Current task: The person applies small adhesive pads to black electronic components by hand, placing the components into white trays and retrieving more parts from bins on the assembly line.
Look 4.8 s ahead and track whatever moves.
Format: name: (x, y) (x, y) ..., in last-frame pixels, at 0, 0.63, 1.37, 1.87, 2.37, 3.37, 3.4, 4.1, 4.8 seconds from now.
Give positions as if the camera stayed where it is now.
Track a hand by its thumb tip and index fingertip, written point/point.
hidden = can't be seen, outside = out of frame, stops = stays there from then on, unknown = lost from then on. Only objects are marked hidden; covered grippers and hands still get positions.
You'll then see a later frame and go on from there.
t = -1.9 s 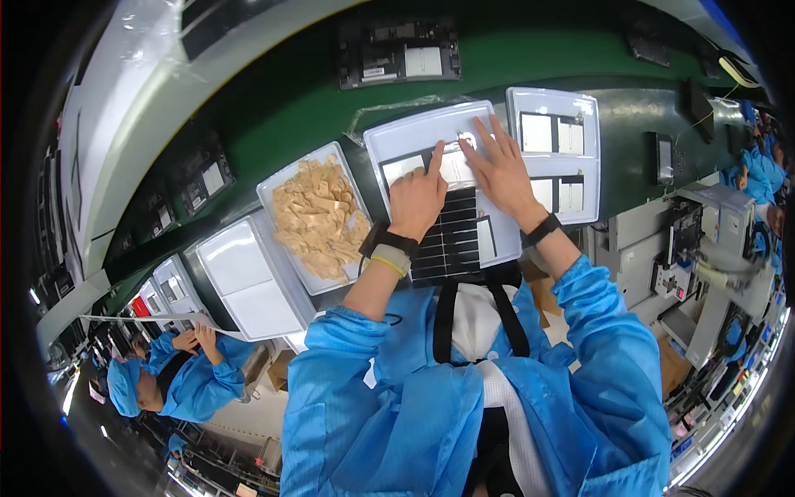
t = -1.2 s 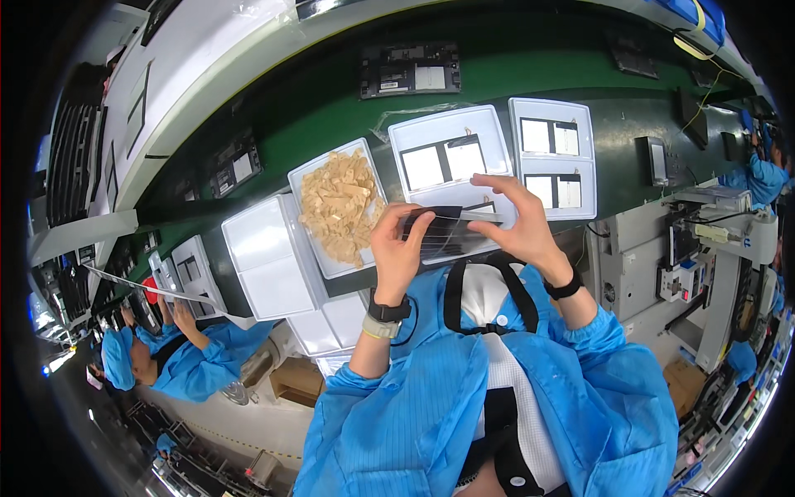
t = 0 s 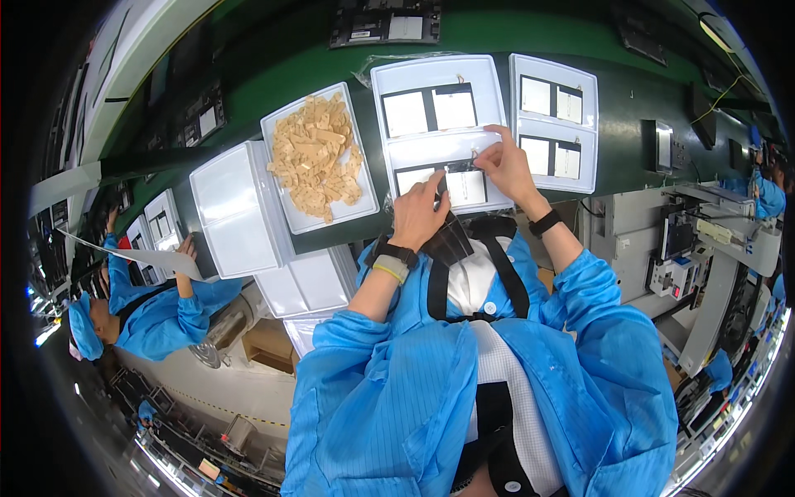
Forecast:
sheet of black adhesive strips: (447, 240) (448, 240) (403, 217) (437, 222) (421, 221) (402, 216) (398, 216) (397, 190) (400, 184)
white tray with two batteries: (441, 134) (441, 134) (437, 137) (507, 124) (558, 133) (554, 129) stops
left hand: (446, 190)/(442, 171) (444, 193)/(450, 162) (390, 166)/(378, 174) (447, 154)/(430, 159) (408, 162)/(397, 168) (375, 175)/(374, 176) (371, 175)/(371, 176) (354, 158)/(359, 168) (357, 156)/(349, 158)
right hand: (479, 160)/(486, 128) (478, 160)/(487, 130) (497, 152)/(506, 139) (563, 142)/(568, 133) (597, 140)/(600, 138) (593, 138)/(596, 136) (592, 130)/(596, 128) (416, 146)/(411, 135) (416, 143)/(411, 133)

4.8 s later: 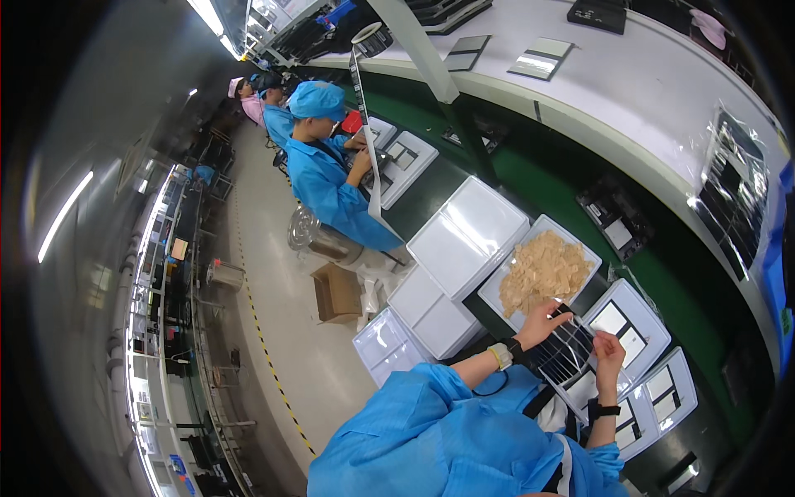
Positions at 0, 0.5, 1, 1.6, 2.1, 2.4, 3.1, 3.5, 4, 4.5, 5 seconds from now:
sheet of black adhesive strips: (565, 349) (571, 370) (574, 384) (600, 400) (585, 377) (585, 373) (588, 371) (587, 371) (588, 378) (598, 396) (557, 393)
black adhesive strip: hidden hidden hidden (636, 373) (642, 362) (634, 336) (636, 337) (635, 336) (642, 337) stops
left hand: (571, 313)/(564, 307) (572, 346)/(569, 333) (590, 368)/(589, 356) (620, 371)/(616, 356) (616, 349)/(623, 343) (615, 340)/(621, 333) (614, 340)/(633, 331) (613, 339)/(632, 330) (617, 346)/(631, 329) (597, 380)/(596, 371) (561, 369)/(560, 367)
right hand: (594, 339)/(597, 331) (592, 366)/(595, 354) (588, 373)/(595, 359) (640, 380)/(644, 375) (646, 371)/(653, 364) (640, 343)/(651, 335) (640, 342)/(651, 333) (637, 337)/(652, 333) (625, 376)/(645, 367) (618, 405)/(637, 392) (612, 401)/(621, 394)

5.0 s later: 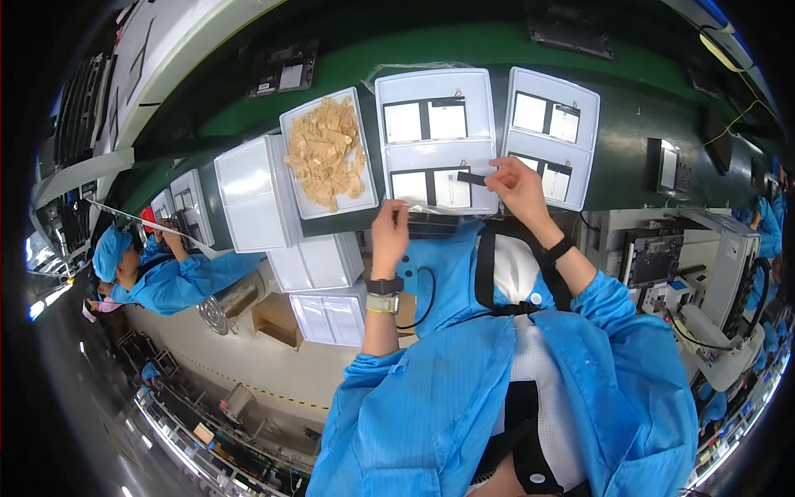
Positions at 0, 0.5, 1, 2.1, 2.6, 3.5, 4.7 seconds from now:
sheet of black adhesive strips: (429, 224) (430, 243) (433, 239) (390, 252) (451, 225) (450, 163) (429, 183)
white tray with two batteries: (436, 144) (436, 144) (436, 144) (434, 146) (543, 136) (548, 140) (548, 140)
black adhesive strip: (472, 178) (450, 172) (451, 173) hidden hidden hidden hidden
left hand: (404, 204)/(404, 203) (441, 181)/(428, 194) (442, 174)/(426, 190) (383, 182)/(375, 192) (484, 159)/(473, 160) (413, 147)/(408, 138) (404, 142)/(398, 146)
right hand: (487, 177)/(489, 162) (466, 167)/(469, 152) (464, 169)/(469, 150) (491, 165)/(495, 148) (591, 174)/(599, 161) (492, 156)/(492, 121) (479, 125)/(477, 108)

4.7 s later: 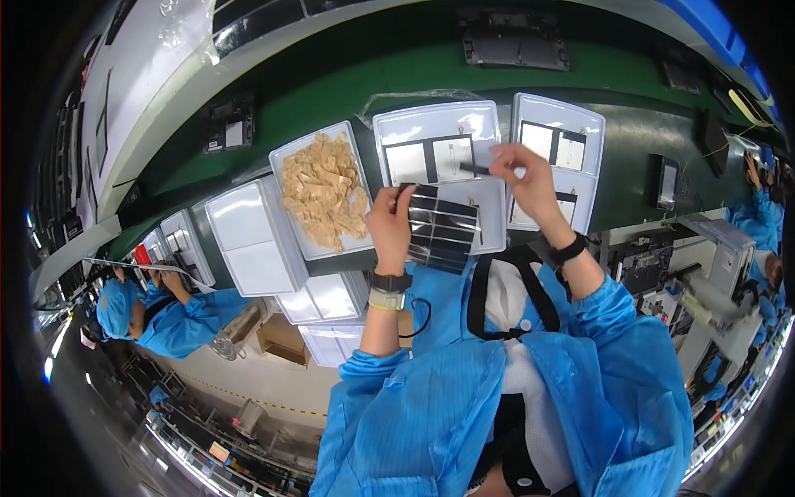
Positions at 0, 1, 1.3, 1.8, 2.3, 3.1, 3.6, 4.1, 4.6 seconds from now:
sheet of black adhesive strips: (441, 231) (450, 211) (452, 211) (456, 199) (459, 264) (463, 273) (462, 267) (425, 267) (445, 288)
white tray with two batteries: (441, 181) (441, 181) (441, 181) (441, 181) (441, 181) (441, 181) (441, 181) (440, 185) (463, 186)
black adhesive strip: (476, 169) (455, 141) (452, 140) (453, 139) (453, 139) (453, 139) (453, 139) hidden hidden
black adhesive strip: hidden hidden hidden hidden (481, 195) (459, 209) (462, 207) hidden hidden
left hand: (412, 189)/(405, 191) (452, 169)/(443, 138) (451, 167)/(442, 138) (441, 157)/(423, 139) (447, 217)/(430, 213) (454, 230)/(449, 209) (451, 226)/(449, 206) (393, 210)/(383, 213) (413, 215)/(403, 224)
right hand: (491, 168)/(489, 149) (465, 134)/(471, 113) (461, 134)/(470, 112) (471, 159)/(472, 145) (495, 197)/(500, 177) (473, 205)/(477, 184) (479, 202)/(487, 183) (492, 196)/(503, 187) (527, 186)/(538, 171)

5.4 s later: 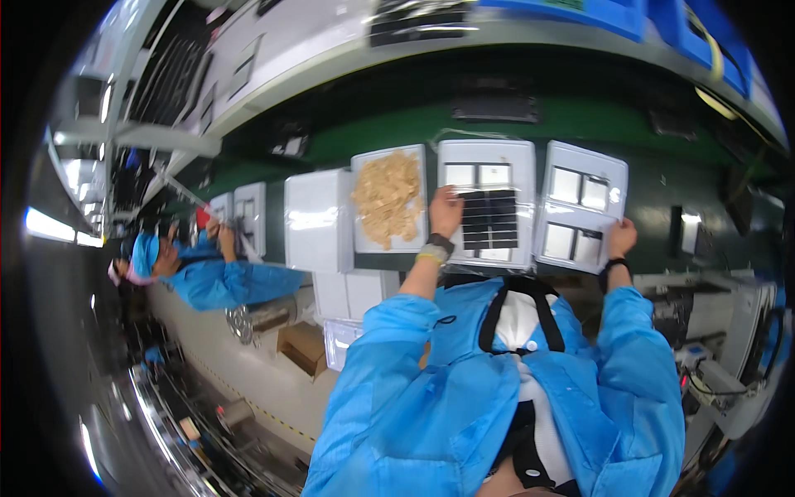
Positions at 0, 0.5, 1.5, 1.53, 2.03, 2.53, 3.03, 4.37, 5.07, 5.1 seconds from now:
white tray with two batteries: (580, 210) (612, 218) (580, 208) stops
empty white tray: (314, 221) (321, 215) (338, 318) (345, 326) (352, 301) (360, 287) (312, 270) stops
flat black and silver battery: hidden hidden (317, 197) (317, 197) (317, 197) (317, 197) (317, 197) (372, 209) (355, 210) (355, 210)
left hand: (470, 199)/(459, 184) (337, 197)/(326, 191) (346, 350)/(353, 357) (355, 356)/(363, 361) (369, 332)/(375, 336) (389, 316)/(386, 323) (309, 271)/(304, 269) (378, 197)/(378, 187) (371, 196)/(374, 186) (366, 192)/(373, 184)
right hand: (621, 224)/(626, 221) (628, 231)/(633, 241) (514, 197)/(509, 187) (507, 202)/(502, 194) (504, 228)/(501, 223) (480, 218)/(479, 214) (459, 240)/(456, 236) (408, 188)/(407, 182) (379, 200)/(380, 194) (385, 197)/(385, 191)

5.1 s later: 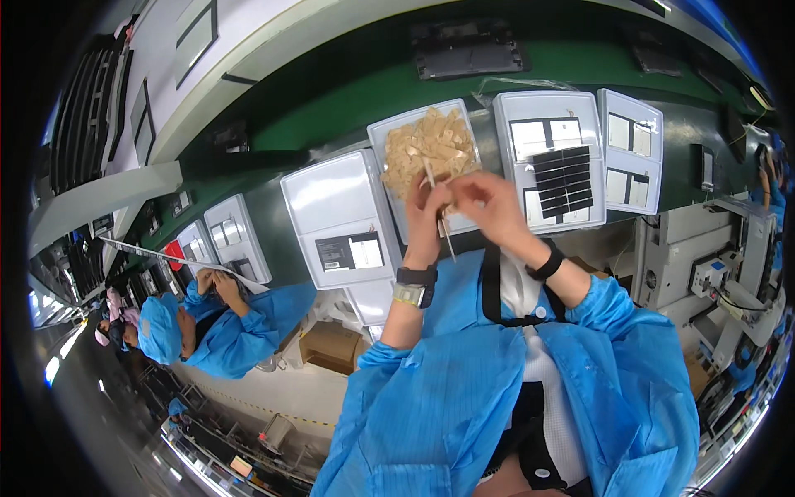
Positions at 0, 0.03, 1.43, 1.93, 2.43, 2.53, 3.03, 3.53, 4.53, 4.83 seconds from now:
flat black and silver battery: (439, 209) (433, 206) (371, 166) (503, 58) hidden hidden hidden hidden (415, 74) (403, 73)
left hand: (446, 181)/(429, 164) (437, 177)/(426, 161) (396, 162)/(362, 137) (455, 74)/(435, 51) (438, 81)/(436, 60) (437, 82)/(432, 59) (423, 92)/(404, 72) (418, 91)/(401, 71) (375, 137)/(370, 114) (354, 254)/(340, 225)
right hand: (463, 186)/(461, 177) (469, 180)/(467, 171) (450, 152)/(449, 143) (536, 63)/(541, 48) (493, 50)/(497, 40) (483, 51)/(487, 43) (469, 67)/(471, 52) (464, 85)/(465, 57) (449, 75)/(451, 74) (438, 94)/(435, 86)

